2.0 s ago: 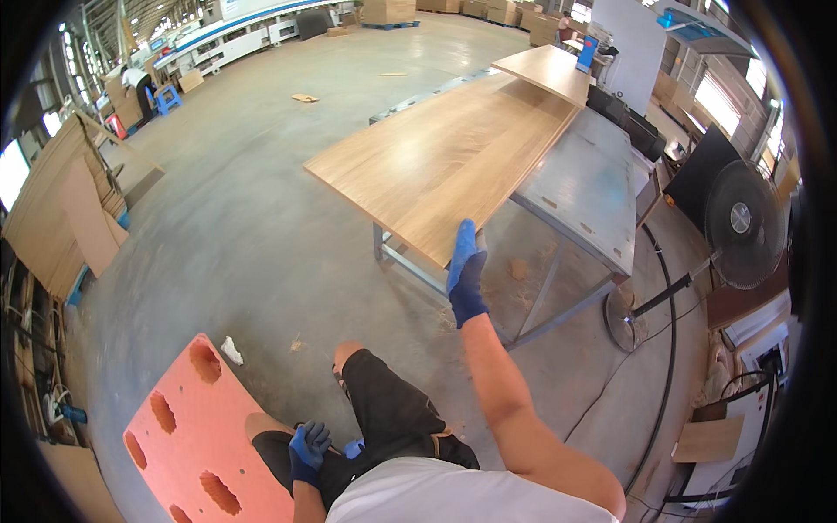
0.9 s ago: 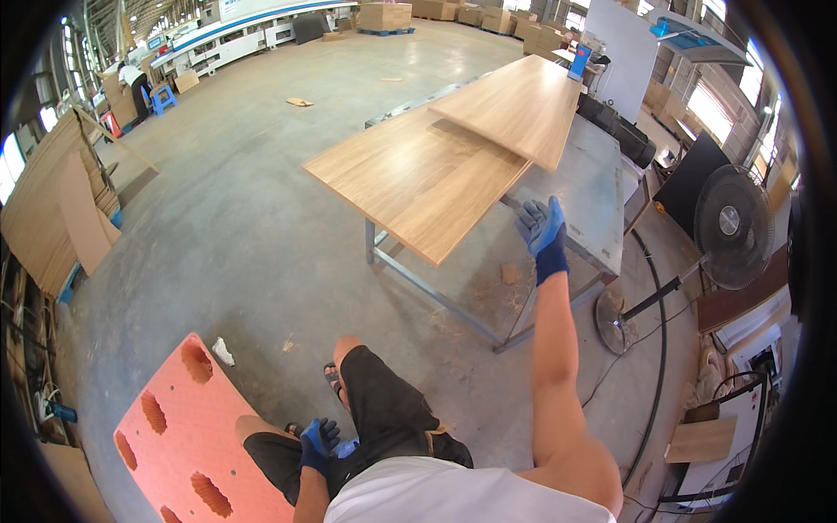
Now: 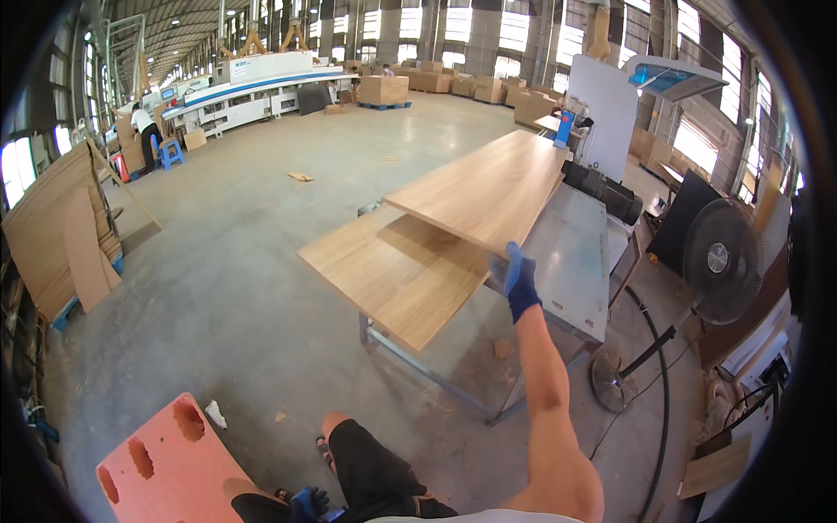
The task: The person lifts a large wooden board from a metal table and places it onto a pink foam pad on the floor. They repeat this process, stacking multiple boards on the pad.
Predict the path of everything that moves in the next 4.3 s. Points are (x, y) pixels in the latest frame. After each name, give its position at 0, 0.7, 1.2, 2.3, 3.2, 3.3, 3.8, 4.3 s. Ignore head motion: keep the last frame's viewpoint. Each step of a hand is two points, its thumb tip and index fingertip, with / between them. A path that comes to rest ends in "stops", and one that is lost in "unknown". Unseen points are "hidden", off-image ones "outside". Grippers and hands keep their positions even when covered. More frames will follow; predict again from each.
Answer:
light oak wooden board: (490, 183) (454, 255) (465, 244) (432, 251) (445, 246) stops
left hand: (310, 489)/(314, 493) (290, 412)/(285, 401) (379, 314)/(357, 292) (376, 302)/(358, 283) (329, 416)/(327, 410) (328, 424)/(328, 419) (326, 431)/(326, 426) (291, 472)/(296, 472)
right hand: (512, 244)/(502, 247) (435, 381)/(422, 382) (438, 333)/(432, 356) (450, 303)/(454, 335) (453, 301)/(453, 332) (469, 296)/(464, 318) (519, 268)/(510, 267) (543, 248)/(532, 251)

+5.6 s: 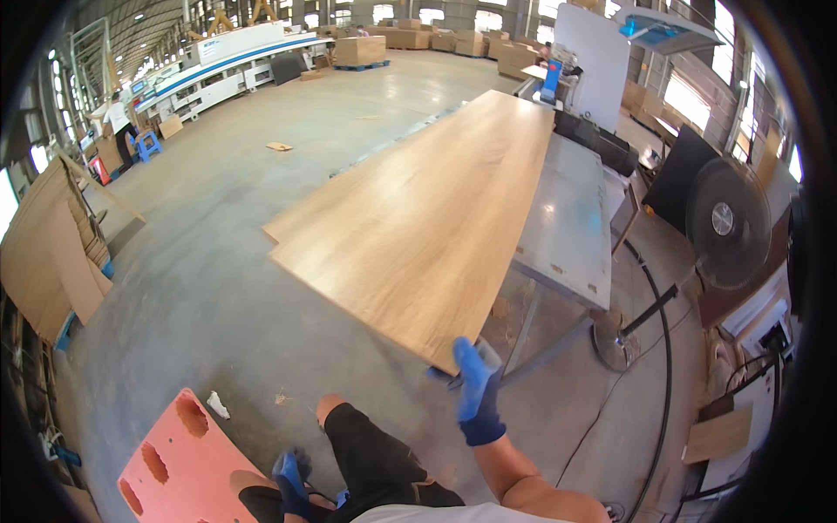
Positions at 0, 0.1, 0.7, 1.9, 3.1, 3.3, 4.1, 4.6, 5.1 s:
light oak wooden board: (438, 209) (449, 223) (417, 233) (410, 203) (415, 202) (407, 204) (403, 214) stops
left hand: (291, 456)/(299, 453) (286, 443)/(292, 440) (311, 325)/(274, 308) (343, 285)/(332, 261) (374, 267)/(375, 250) (361, 259)/(366, 244) (369, 267)/(368, 250) (326, 380)/(321, 367) (294, 466)/(299, 462)
right hand: (469, 337)/(459, 330) (458, 359)/(447, 350) (431, 323)/(417, 339) (464, 229)/(477, 229) (488, 204)/(504, 212) (481, 203)/(500, 211) (490, 204)/(492, 218) (504, 206)/(500, 210) (551, 177)/(537, 182)

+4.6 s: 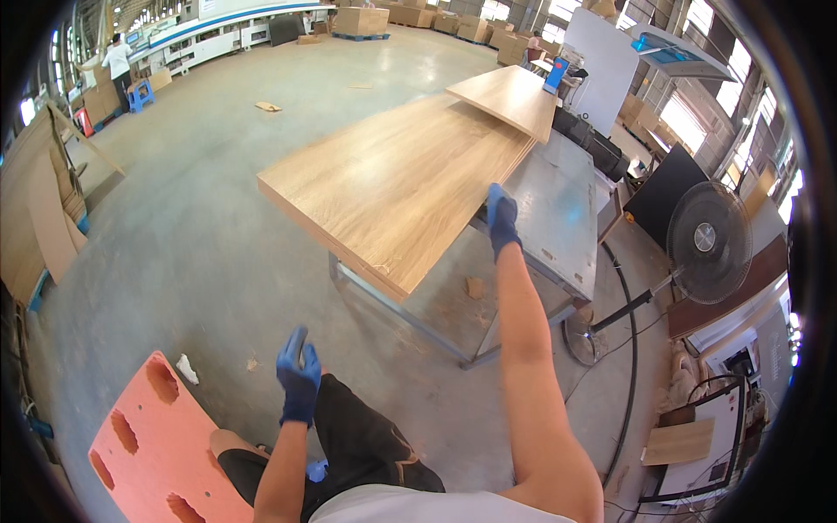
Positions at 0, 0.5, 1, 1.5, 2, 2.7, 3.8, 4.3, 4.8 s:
light oak wooden board: (510, 97) (510, 97) (491, 114) (428, 186) (396, 175) (402, 171) (374, 202) stops
left hand: (307, 346)/(303, 332) (267, 437)/(271, 433) (289, 423)/(291, 419) (301, 325)/(298, 306) (325, 258)/(286, 245) (361, 232)/(313, 227) (325, 325)/(314, 312) (301, 434)/(310, 434) (299, 452)/(301, 457)
right hand: (495, 187)/(490, 191) (542, 166)/(527, 169) (525, 196)/(515, 199) (422, 302)/(409, 319) (448, 267)/(438, 286) (459, 203)/(458, 190) (480, 210)/(470, 199) (486, 203)/(477, 194) (476, 199)/(469, 186)

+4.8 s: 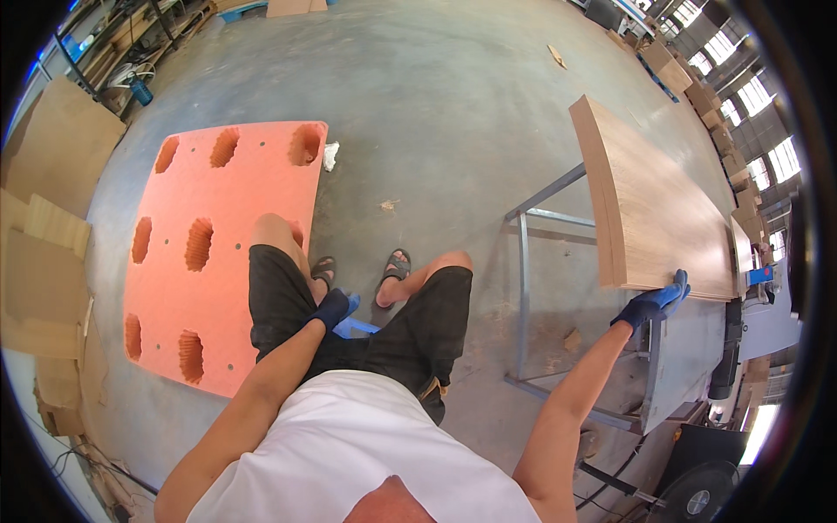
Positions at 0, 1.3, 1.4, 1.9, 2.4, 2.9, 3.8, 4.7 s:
light oak wooden board: (741, 251) (741, 251) (741, 251) (741, 251) (734, 257) (748, 262) (719, 249) (714, 244)
left hand: (357, 296)/(350, 300) (369, 300)/(369, 305) (365, 298)/(365, 303) (361, 302)/(360, 304) (357, 303)/(354, 309) (355, 296)/(353, 300) (581, 213)/(568, 216) (614, 194)/(592, 175)
right hand: (678, 285)/(680, 272) (668, 305)/(673, 299) (672, 314)/(676, 307) (694, 337)/(685, 321) (705, 317)/(696, 308) (671, 308)/(652, 299) (660, 303)/(637, 306) (678, 280)/(658, 295)

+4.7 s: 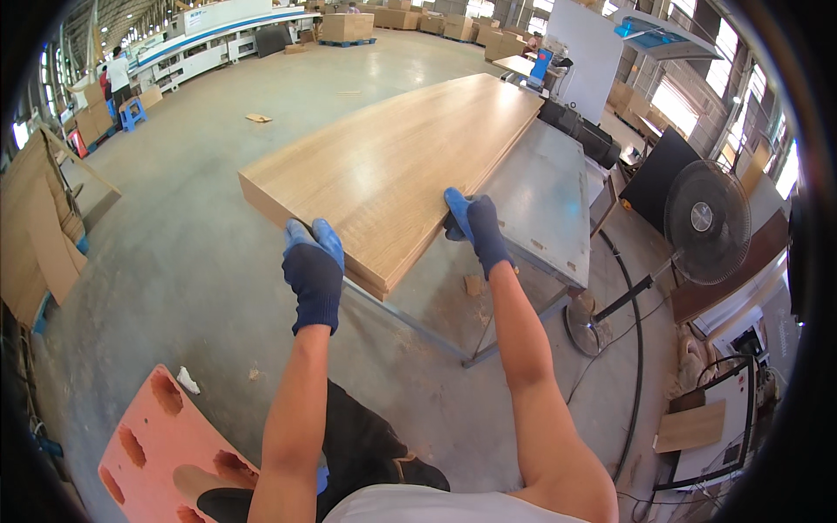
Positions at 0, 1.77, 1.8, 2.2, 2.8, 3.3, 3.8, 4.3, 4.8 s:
light oak wooden board: (405, 163) (348, 182) (348, 182) (348, 182) (348, 182) (348, 182) (348, 182) (348, 182) hidden
light oak wooden board: (515, 64) (515, 64) (515, 64) (515, 64) (515, 64) (515, 64) (515, 64) (383, 162) (121, 404)
left hand: (320, 223)/(297, 227) (314, 437)/(317, 438) (317, 437)/(320, 437) (320, 444)/(323, 444) (312, 437)/(314, 438) (312, 441)/(314, 442) (296, 451)/(299, 453) (292, 418)/(300, 419) (156, 480)/(156, 453)
right hand: (452, 191)/(452, 220) (419, 233)/(416, 227) (421, 234)/(419, 227) (417, 228)/(419, 224) (402, 224)/(405, 220) (465, 253)/(448, 248) (518, 163)/(496, 170) (450, 231)/(429, 256) (414, 244)/(391, 262)

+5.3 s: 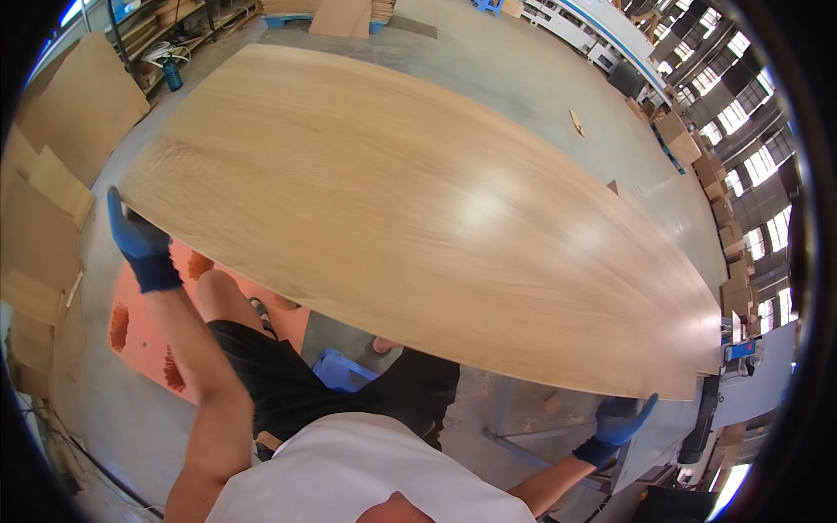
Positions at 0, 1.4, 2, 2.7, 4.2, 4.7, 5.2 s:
light oak wooden board: (425, 222) (263, 179) (272, 167) (271, 161) (278, 173) stops
blue plastic stool: (343, 371) (343, 371) (343, 371) (343, 371) (336, 384) (329, 376) (321, 366)
left hand: (120, 187)/(145, 165) (228, 220)/(208, 223) (237, 217)/(222, 212) (238, 210)/(222, 205) (367, 376)/(364, 378) (353, 395)/(345, 399) (314, 319)/(314, 326)
right hand: (651, 393)/(641, 376) (359, 288)/(356, 290) (403, 254)/(408, 255) (401, 248)/(406, 250) (450, 262)/(452, 260) (417, 362)/(414, 365) (465, 322)/(460, 327)

